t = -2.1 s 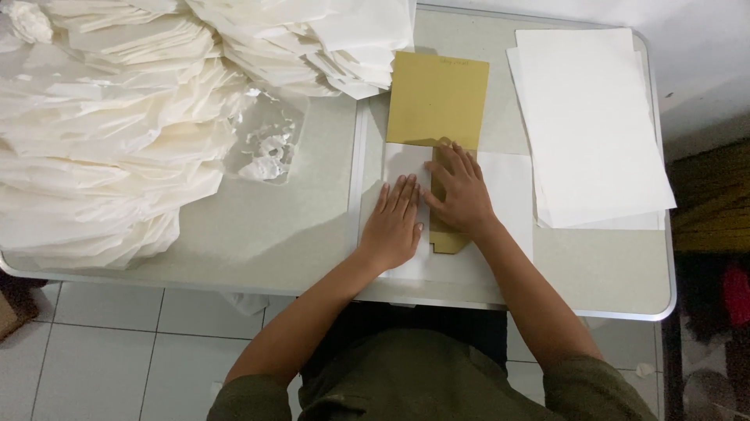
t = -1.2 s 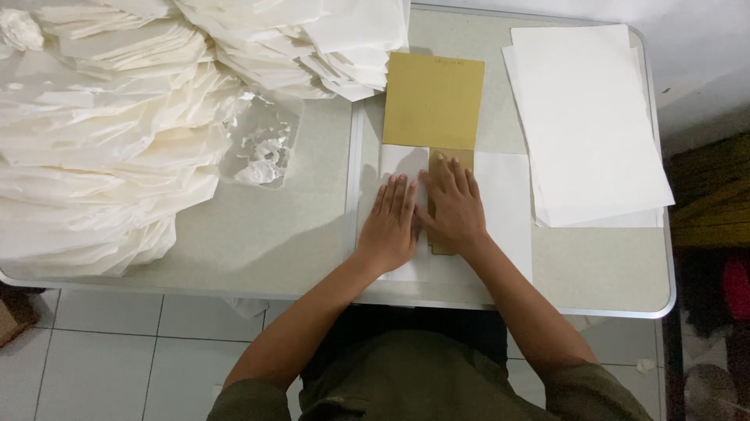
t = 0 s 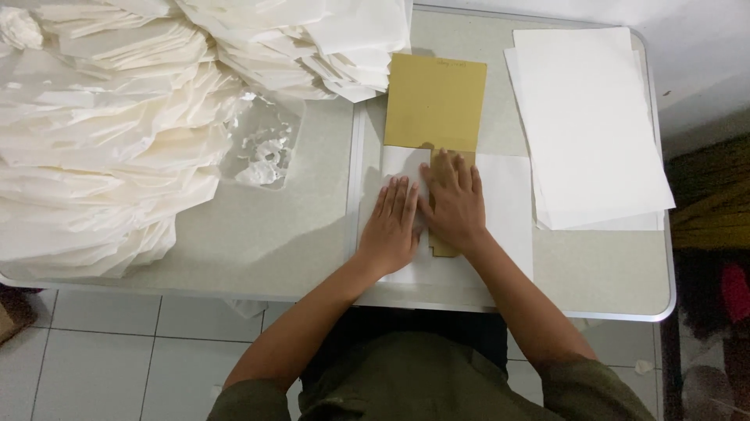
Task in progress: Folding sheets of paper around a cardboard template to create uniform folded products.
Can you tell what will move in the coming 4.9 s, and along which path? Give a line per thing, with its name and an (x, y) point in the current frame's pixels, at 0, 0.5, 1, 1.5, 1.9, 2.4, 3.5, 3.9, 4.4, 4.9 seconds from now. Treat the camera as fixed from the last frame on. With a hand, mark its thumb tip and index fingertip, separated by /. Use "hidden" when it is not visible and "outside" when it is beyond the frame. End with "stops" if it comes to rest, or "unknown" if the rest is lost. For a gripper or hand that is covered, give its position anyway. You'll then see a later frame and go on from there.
right hand: (419, 196)/(421, 167) (424, 211)/(424, 178) (421, 180)/(425, 152) (421, 210)/(421, 180) (420, 177)/(427, 147) (418, 194)/(423, 165) (418, 211)/(420, 187) (422, 181)/(424, 157) (426, 205)/(420, 180) (437, 164)/(433, 134)

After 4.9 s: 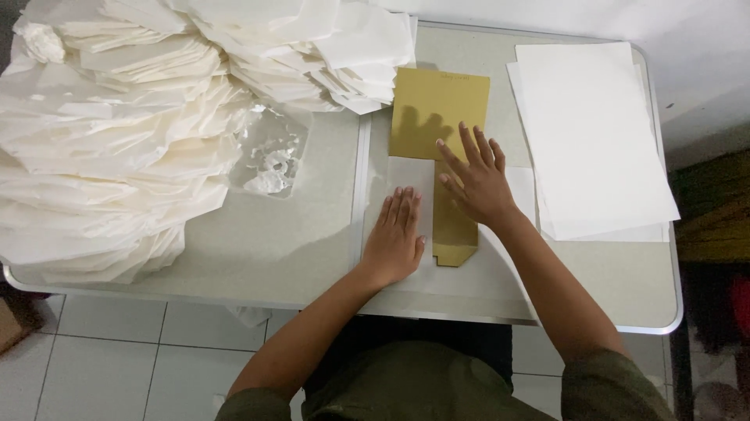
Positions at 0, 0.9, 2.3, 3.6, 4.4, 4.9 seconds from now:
right hand: (441, 175)/(437, 145) (310, 217)/(300, 177) (272, 202)/(265, 170) (422, 281)/(426, 255) (417, 286)/(430, 252) (415, 278)/(431, 246)

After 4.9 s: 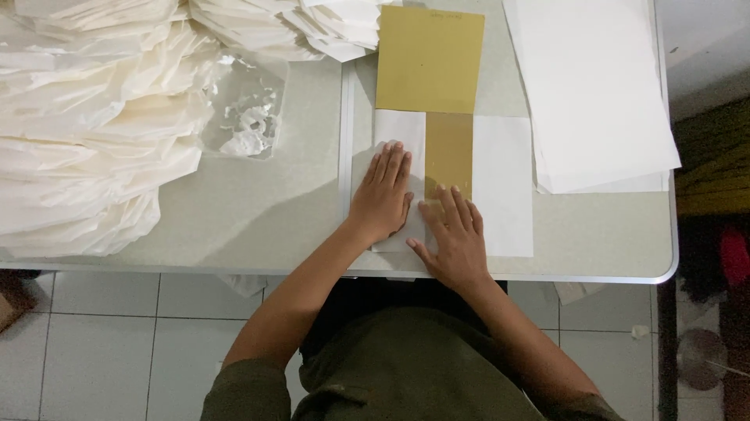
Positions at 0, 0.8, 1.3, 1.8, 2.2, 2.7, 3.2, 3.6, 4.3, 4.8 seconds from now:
right hand: (405, 239)/(421, 206) (405, 276)/(419, 251) (403, 283)/(418, 252) (400, 285)/(417, 246) (393, 291)/(415, 238) (395, 259)/(419, 216) (395, 262)/(416, 218) (398, 262)/(416, 219) (499, 201)/(537, 166) (498, 211)/(538, 176)

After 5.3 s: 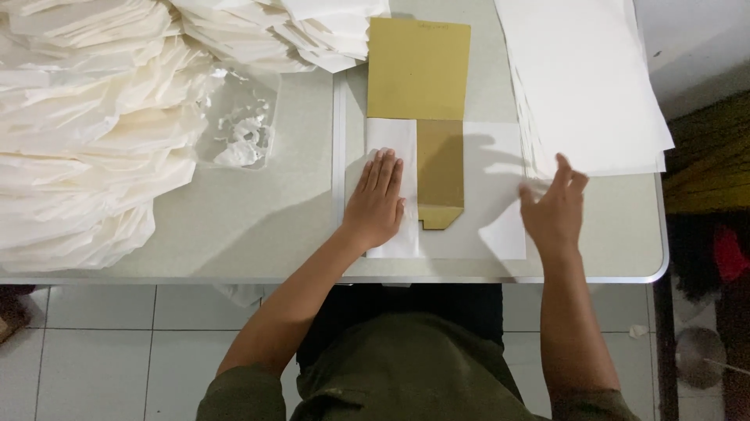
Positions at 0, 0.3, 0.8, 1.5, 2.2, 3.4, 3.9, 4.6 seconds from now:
white paper sheet: (443, 189) (442, 189) (446, 186) (428, 186) (417, 187) stops
left hand: (401, 199)/(400, 162) (402, 198)/(401, 162) (402, 198)/(401, 162) (403, 196)/(400, 162) (403, 197)/(401, 163) (402, 196)/(401, 162) (410, 202)/(400, 161) (422, 226)/(400, 162)
right hand: (523, 191)/(559, 160) (493, 211)/(529, 167) (522, 173)/(557, 136) (482, 180)/(513, 128) (431, 183)/(456, 126) (409, 191)/(414, 141) (413, 190)/(415, 134) (414, 141)/(425, 85)

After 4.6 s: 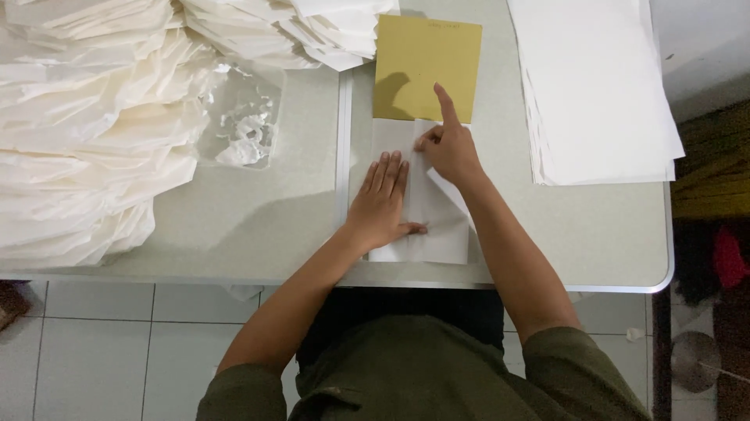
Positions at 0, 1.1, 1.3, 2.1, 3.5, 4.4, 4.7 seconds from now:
left hand: (427, 230)/(407, 164) (422, 254)/(408, 166) (424, 254)/(410, 166) (424, 261)/(421, 187) (420, 257)/(422, 206) (409, 302)/(434, 254) (418, 255)/(419, 198)
right hand: (422, 143)/(436, 86) (411, 203)/(414, 160) (419, 214)/(415, 175) (416, 219)/(415, 179) (403, 164)/(436, 89) (404, 121)/(453, 73) (407, 122)/(454, 75)

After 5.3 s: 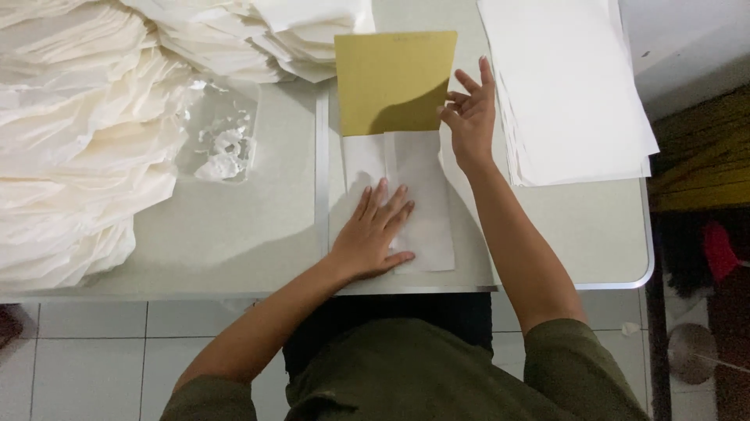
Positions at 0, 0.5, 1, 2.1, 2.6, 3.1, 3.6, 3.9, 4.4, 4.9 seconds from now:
yellow cardboard template: (394, 116) (400, 148) (395, 158) (399, 158) (396, 157) (390, 153) (388, 148) (393, 147) (399, 146) (399, 146)
white paper sheet: (397, 202) (400, 208) (396, 224) (401, 228) (400, 229) (399, 221) (403, 216) (405, 217) stops
left hand: (414, 257)/(411, 204) (412, 258)/(411, 208) (344, 225)/(345, 196) (389, 201)/(396, 167) (389, 203)/(393, 166) (388, 196)/(388, 188) (391, 190)/(395, 184) (405, 173)/(410, 181) (412, 178)/(410, 180) (414, 166)/(412, 173)
right hand: (441, 108)/(484, 61) (436, 160)/(439, 116) (442, 173)/(426, 167) (420, 256)/(407, 225) (419, 217)/(423, 186) (410, 194)/(419, 150) (412, 183)/(410, 154) (414, 180)/(414, 156) (419, 175)/(417, 155) (433, 169)/(431, 149)

